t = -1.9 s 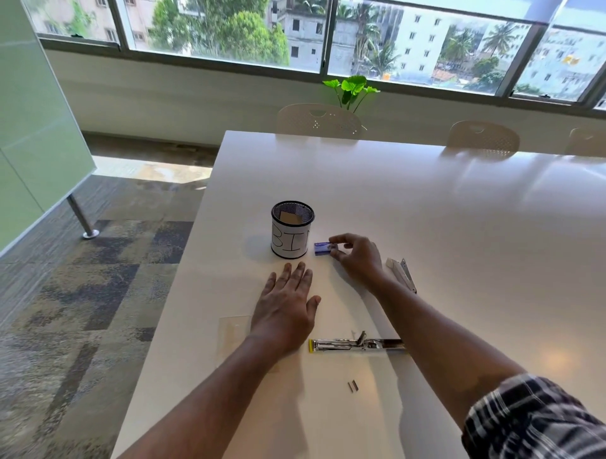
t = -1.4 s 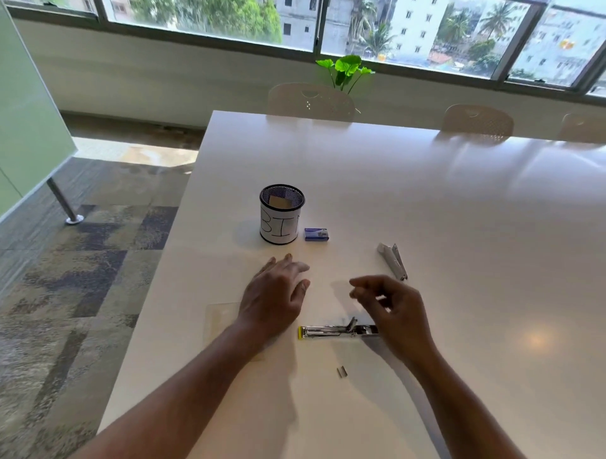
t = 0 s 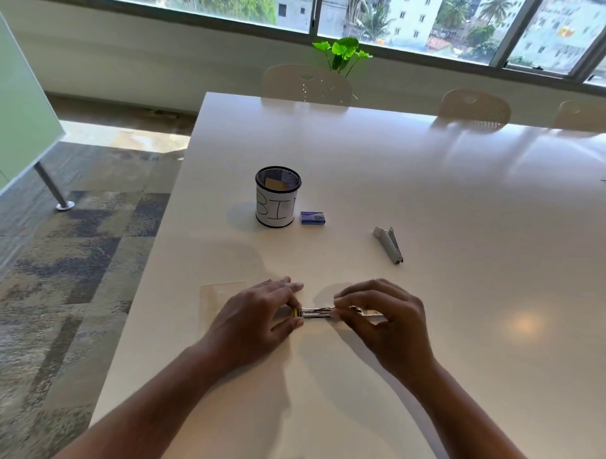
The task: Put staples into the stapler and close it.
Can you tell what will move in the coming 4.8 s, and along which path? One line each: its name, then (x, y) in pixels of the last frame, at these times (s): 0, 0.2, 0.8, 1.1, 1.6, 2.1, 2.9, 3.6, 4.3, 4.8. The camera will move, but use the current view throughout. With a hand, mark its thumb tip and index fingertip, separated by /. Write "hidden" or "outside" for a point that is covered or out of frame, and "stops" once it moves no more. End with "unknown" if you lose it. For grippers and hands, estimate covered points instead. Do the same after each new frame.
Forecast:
yellow-tipped metal stapler: (327, 312) (314, 313) (318, 312) (316, 313) (324, 312) (319, 314) (323, 312) (328, 313) (350, 312) (325, 315)
right hand: (335, 308)/(340, 304) (316, 307)/(318, 303) (323, 316)/(323, 303) (322, 318)/(321, 296) (332, 309)/(339, 304) (303, 335)/(312, 311) (334, 294)/(342, 305) (342, 291)/(339, 296) (385, 315)/(390, 305) (331, 324)/(331, 305)

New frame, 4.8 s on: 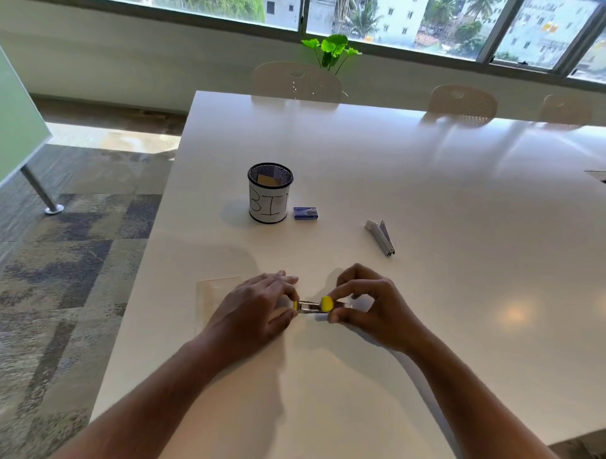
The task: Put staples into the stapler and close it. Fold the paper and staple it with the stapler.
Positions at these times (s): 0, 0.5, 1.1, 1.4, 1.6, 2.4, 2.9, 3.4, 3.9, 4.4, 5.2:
yellow-tipped metal stapler: (320, 306) (319, 305) (317, 307) (322, 306) (324, 304) (329, 294) (328, 287) (328, 293) (322, 297) stops
tan square of paper: (215, 300) (215, 300) (215, 300) (215, 300) (215, 300) (215, 300) (215, 300) (230, 299) (254, 296) (257, 284) (297, 266)
left hand: (293, 310)/(295, 300) (296, 312)/(298, 300) (298, 311)/(300, 289) (333, 321)/(311, 300) (323, 316)/(313, 297) (313, 308)/(305, 287) (307, 303)/(297, 260) (252, 310)/(248, 270) (272, 315)/(264, 267) (268, 295)/(250, 260) (281, 266)/(281, 263)
right hand: (326, 314)/(325, 296) (305, 321)/(305, 291) (299, 310)/(319, 301) (311, 308)/(323, 297) (306, 307)/(324, 297) (319, 301)/(316, 279) (317, 294)/(319, 275) (315, 304)/(319, 270) (271, 304)/(271, 275) (269, 293)/(262, 264) (315, 266)/(317, 258)

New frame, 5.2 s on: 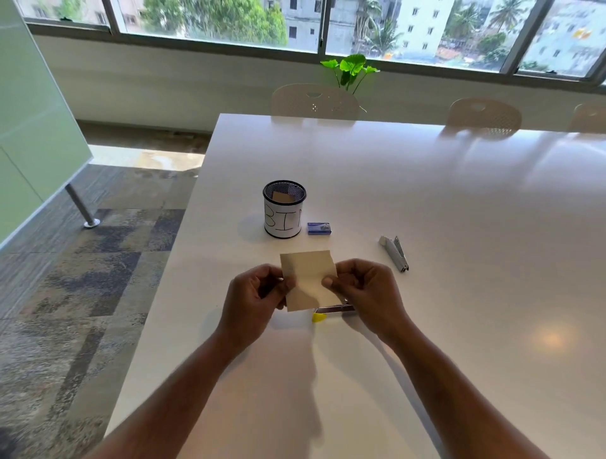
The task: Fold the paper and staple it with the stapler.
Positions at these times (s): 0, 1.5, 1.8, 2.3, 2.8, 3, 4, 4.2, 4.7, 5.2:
yellow-tipped metal stapler: (333, 311) (333, 311) (333, 311) (333, 311) (333, 311) (333, 311) (333, 304) (336, 283) (321, 295) (317, 308)
tan square of paper: (309, 280) (320, 289) (319, 290) (309, 295) (313, 289) (308, 284) (294, 302) (294, 301) (299, 298) (301, 301)
left hand: (291, 280)/(291, 278) (296, 285)/(296, 283) (304, 284)/(302, 279) (301, 277)/(298, 277) (290, 275)/(290, 272) (289, 275)/(287, 271) (278, 282)/(284, 272) (277, 280)/(282, 271) (284, 277)/(287, 269) (291, 280)/(296, 272)
right hand: (324, 281)/(326, 273) (339, 274)/(331, 264) (322, 278)/(319, 280) (310, 279)/(309, 281) (331, 276)/(328, 283) (327, 284)/(324, 289) (315, 316)/(318, 291) (329, 289)/(332, 276) (317, 298)/(317, 283) (306, 309)/(309, 301)

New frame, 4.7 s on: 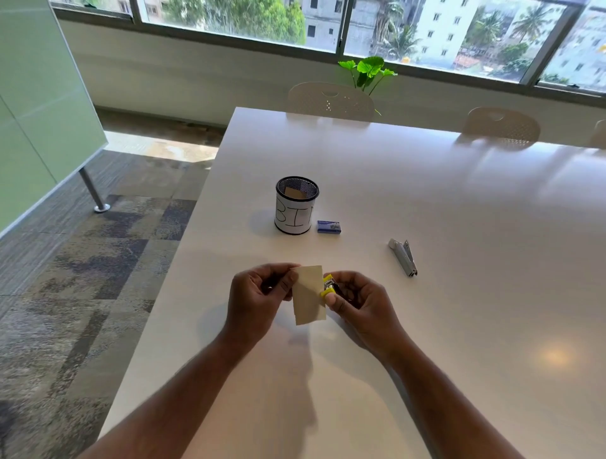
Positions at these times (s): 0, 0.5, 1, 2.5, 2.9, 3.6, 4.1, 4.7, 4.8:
yellow-tipped metal stapler: (337, 290) (334, 303) (333, 311) (330, 313) (331, 313) (379, 259) (370, 243) (376, 253) (376, 253)
tan square of paper: (308, 294) (310, 297) (311, 304) (315, 305) (310, 302) (303, 290) stops
left hand: (293, 272)/(297, 265) (301, 276)/(306, 268) (308, 282)/(314, 276) (307, 286)/(311, 284) (301, 281)/(303, 279) (282, 269)/(284, 271) (279, 267)/(281, 268) (281, 270)/(283, 262) (281, 270)/(279, 254)
right hand: (324, 296)/(325, 281) (314, 306)/(316, 299) (306, 314)/(312, 307) (303, 313)/(327, 318) (307, 314)/(326, 312) (364, 255)/(369, 268) (359, 243)/(382, 252) (332, 271)/(335, 256) (320, 280)/(322, 251)

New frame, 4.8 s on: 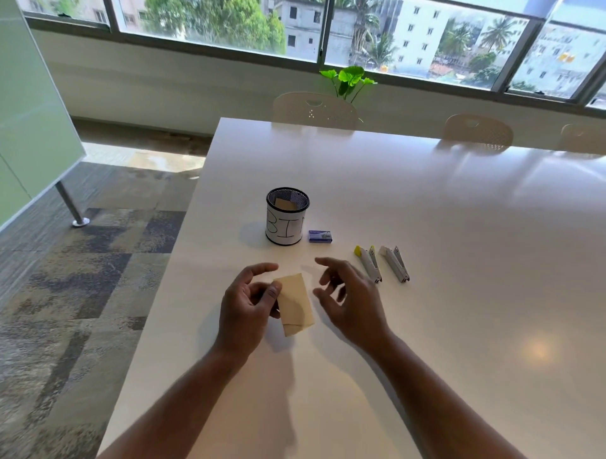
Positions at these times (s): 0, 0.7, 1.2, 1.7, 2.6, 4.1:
tan square of paper: (294, 304) (315, 287) (307, 304) (308, 296) (309, 300) (309, 302)
left hand: (276, 283)/(273, 267) (308, 300)/(299, 298) (293, 295)/(303, 287) (296, 298)/(293, 278) (295, 299)/(295, 281) (297, 300)/(294, 284)
right hand: (315, 291)/(316, 262) (314, 290)/(318, 293) (318, 293)/(319, 285) (322, 290)/(321, 274) (316, 293)/(315, 301) (311, 298)/(311, 285)

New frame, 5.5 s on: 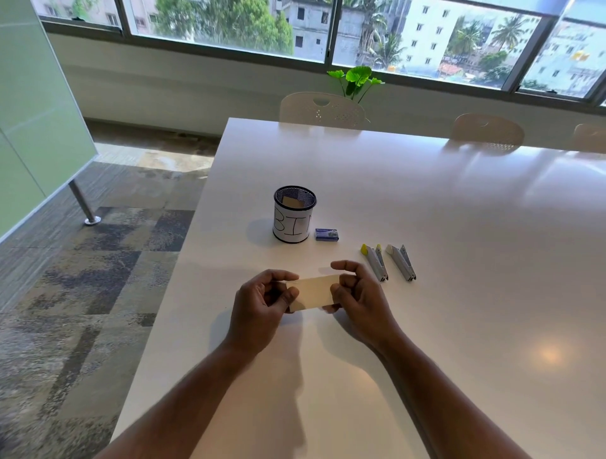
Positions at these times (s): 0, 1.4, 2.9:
tan square of paper: (313, 292) (310, 178) (290, 200)
left hand: (293, 292)/(294, 277) (291, 275)/(276, 244) (291, 275)/(275, 243)
right hand: (336, 287)/(333, 267) (330, 179)/(331, 173) (298, 196)/(297, 194)

